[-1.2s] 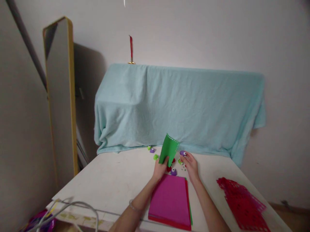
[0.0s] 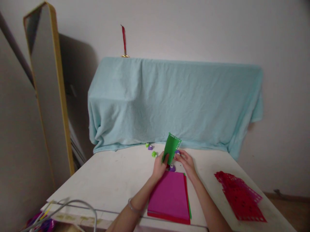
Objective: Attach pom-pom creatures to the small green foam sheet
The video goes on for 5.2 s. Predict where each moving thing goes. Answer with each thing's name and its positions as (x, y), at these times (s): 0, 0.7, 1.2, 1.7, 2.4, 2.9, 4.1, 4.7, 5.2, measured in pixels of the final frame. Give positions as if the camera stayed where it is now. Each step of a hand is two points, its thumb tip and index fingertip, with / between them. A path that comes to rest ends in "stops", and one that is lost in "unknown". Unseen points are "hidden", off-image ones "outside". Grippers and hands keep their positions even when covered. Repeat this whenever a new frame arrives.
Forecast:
right hand: (177, 155)/(177, 151) (175, 156)/(177, 157) (175, 156)/(178, 157) (175, 156)/(178, 157) (175, 155)/(177, 157) (176, 156)/(176, 154) (175, 156)/(178, 158) stops

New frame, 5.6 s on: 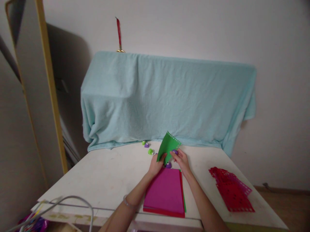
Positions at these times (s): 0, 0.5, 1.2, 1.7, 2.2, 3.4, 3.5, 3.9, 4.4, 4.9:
small purple craft punch: (175, 152) (175, 152) (176, 153) (175, 152) (178, 151) (181, 152) (180, 152) (175, 156) (179, 153) (183, 153)
right hand: (172, 152)/(174, 155) (172, 152)/(174, 155) (173, 152)/(174, 154) (172, 152)/(174, 154) (177, 149)/(176, 150) (184, 148)/(177, 156) (182, 148)/(176, 156) (175, 151)/(176, 160) (181, 148)/(176, 154) (184, 148)/(179, 154)

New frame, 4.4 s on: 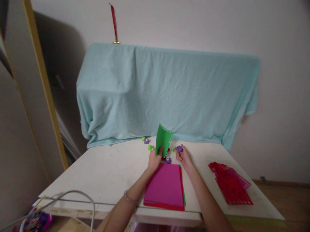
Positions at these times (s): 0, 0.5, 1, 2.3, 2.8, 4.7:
small purple craft punch: (179, 149) (183, 148) (174, 146) stops
right hand: (181, 144)/(176, 150) (184, 144)/(178, 149) (175, 146)/(174, 144) (173, 147)/(172, 146) stops

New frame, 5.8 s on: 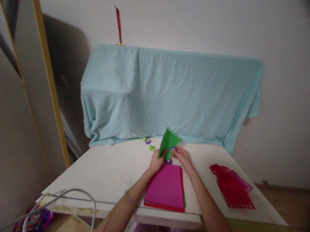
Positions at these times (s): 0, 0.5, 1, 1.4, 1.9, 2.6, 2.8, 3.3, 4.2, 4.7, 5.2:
small purple craft punch: (174, 149) (175, 150) (175, 150) (176, 151) (175, 150) (177, 149) (180, 148) (181, 149) (182, 148) (182, 149) (177, 149)
right hand: (172, 150)/(173, 150) (172, 150)/(172, 151) (172, 150)/(172, 151) (173, 150)/(174, 153) (172, 150)/(174, 153) (179, 145)/(175, 148) (182, 144)/(175, 149) (184, 144)/(176, 151) (185, 143)/(176, 150) (185, 143)/(178, 150) (178, 145)/(175, 150)

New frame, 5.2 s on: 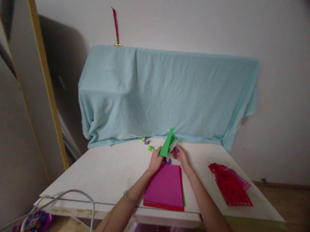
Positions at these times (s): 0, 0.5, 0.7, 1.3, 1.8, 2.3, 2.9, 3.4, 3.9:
green sheet with punched edge: (169, 142) (166, 140) (163, 139) (167, 140) (170, 144) stops
right hand: (177, 144)/(174, 150) (171, 148)/(173, 149) (173, 148)/(173, 149) (171, 150)/(173, 151) (172, 149)/(174, 152) (173, 149)/(175, 152) (175, 148)/(177, 151) (176, 148)/(177, 151) (178, 147)/(179, 149)

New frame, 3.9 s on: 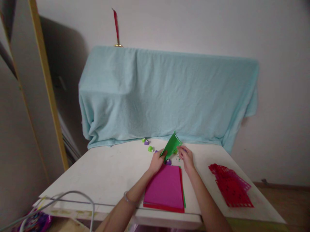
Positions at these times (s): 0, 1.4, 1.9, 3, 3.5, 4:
small purple craft punch: hidden hidden (180, 152) (183, 152) (181, 151) (172, 157)
right hand: (178, 147)/(180, 150) (178, 147)/(180, 151) (174, 149)/(177, 153) (182, 146)/(181, 148) (178, 151)/(179, 147) (171, 156)/(170, 154)

